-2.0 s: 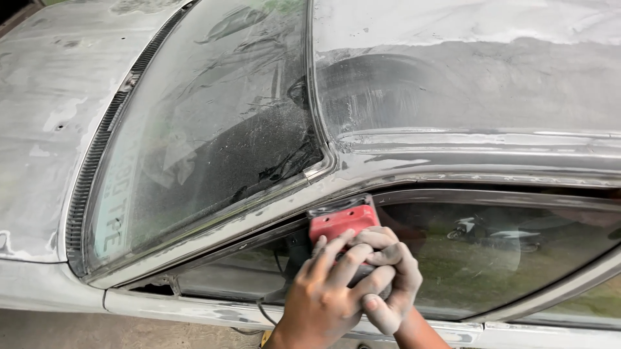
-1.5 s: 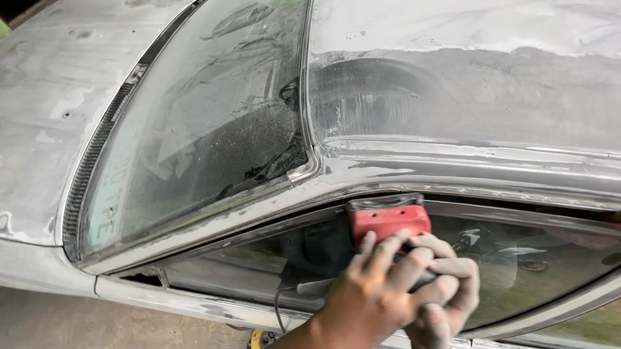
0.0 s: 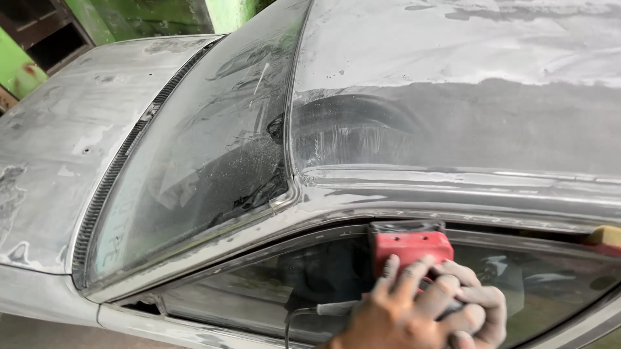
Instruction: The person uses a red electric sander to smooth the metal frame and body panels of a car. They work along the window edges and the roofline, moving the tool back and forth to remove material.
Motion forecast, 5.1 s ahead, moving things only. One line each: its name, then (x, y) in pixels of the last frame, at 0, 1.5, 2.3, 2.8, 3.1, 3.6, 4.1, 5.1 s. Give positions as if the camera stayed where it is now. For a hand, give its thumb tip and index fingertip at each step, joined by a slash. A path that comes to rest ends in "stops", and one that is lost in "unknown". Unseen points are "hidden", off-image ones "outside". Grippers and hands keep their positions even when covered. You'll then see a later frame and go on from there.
red electric sander: (411, 253) (403, 257) (319, 254) (508, 255) (495, 255) (382, 252) (566, 258) (430, 237)
left hand: (466, 319)/(472, 305) (449, 311)/(458, 311) (319, 299)/(333, 294) (564, 309)/(575, 314) (543, 309)/(555, 316) unknown
right hand: (465, 332)/(457, 294) (457, 332)/(453, 296) (301, 326)/(310, 292) (563, 345)/(548, 303) (541, 341)/(526, 303) (383, 273)/(367, 287) outside/(585, 301) (522, 314)/(498, 291)

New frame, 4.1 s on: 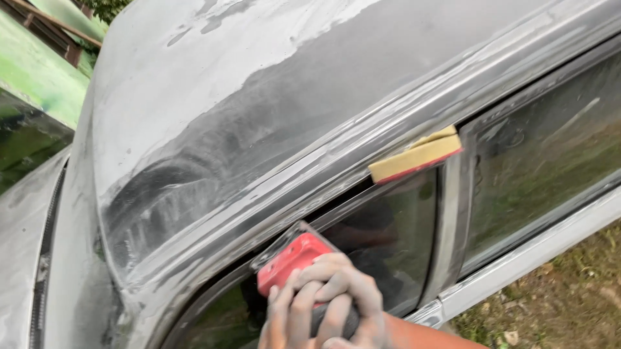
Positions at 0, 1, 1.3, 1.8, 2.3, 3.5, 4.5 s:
red electric sander: (296, 264) (200, 312) (260, 277) (274, 282) (140, 347) (150, 335) (255, 275)
left hand: (332, 305)/(346, 289) (231, 345)/(249, 340) (302, 317)/(311, 306) (295, 323)/(315, 307) outside outside (284, 304)/(300, 303)
right hand: (327, 342)/(324, 296) outside/(281, 319) (323, 321)/(315, 305) (342, 301)/(339, 288) outside outside (324, 303)/(317, 292)

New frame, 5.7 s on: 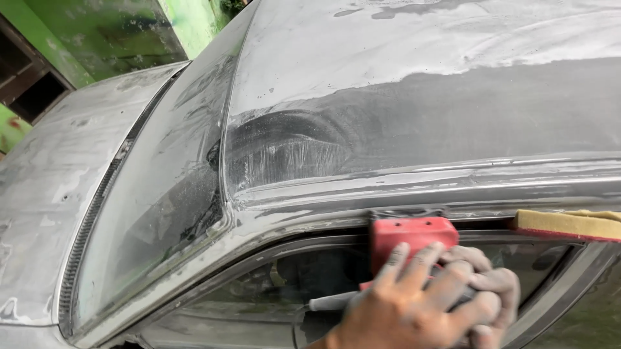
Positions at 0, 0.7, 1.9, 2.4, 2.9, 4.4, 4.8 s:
red electric sander: (412, 243) (361, 232) (443, 248) (563, 266) (506, 271) (489, 258) (482, 256)
left hand: (481, 306)/(482, 300) (356, 250)/(374, 263) (468, 282)/(474, 300) outside (593, 312)/(585, 319) (518, 304)/(517, 300) (527, 304)/(518, 293)
right hand: (480, 328)/(468, 282) (388, 249)/(378, 257) (500, 281)/(485, 294) outside/(619, 318) (551, 303)/(579, 318) (546, 286)/(548, 307) (528, 283)/(528, 307)

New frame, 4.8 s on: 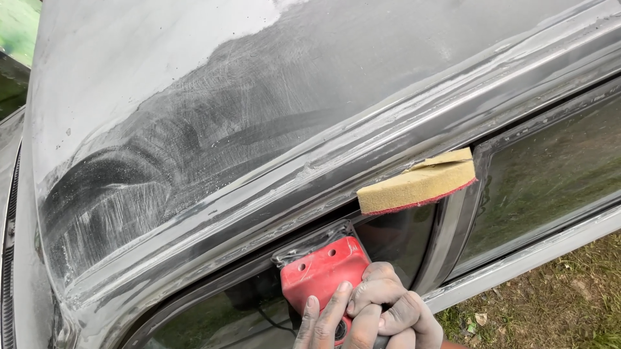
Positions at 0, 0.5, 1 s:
left hand: (382, 316)/(376, 299) (375, 325)/(373, 309) (356, 323)/(369, 311)
right hand: (369, 302)/(372, 333) (372, 301)/(368, 339) (397, 295)/(399, 331)

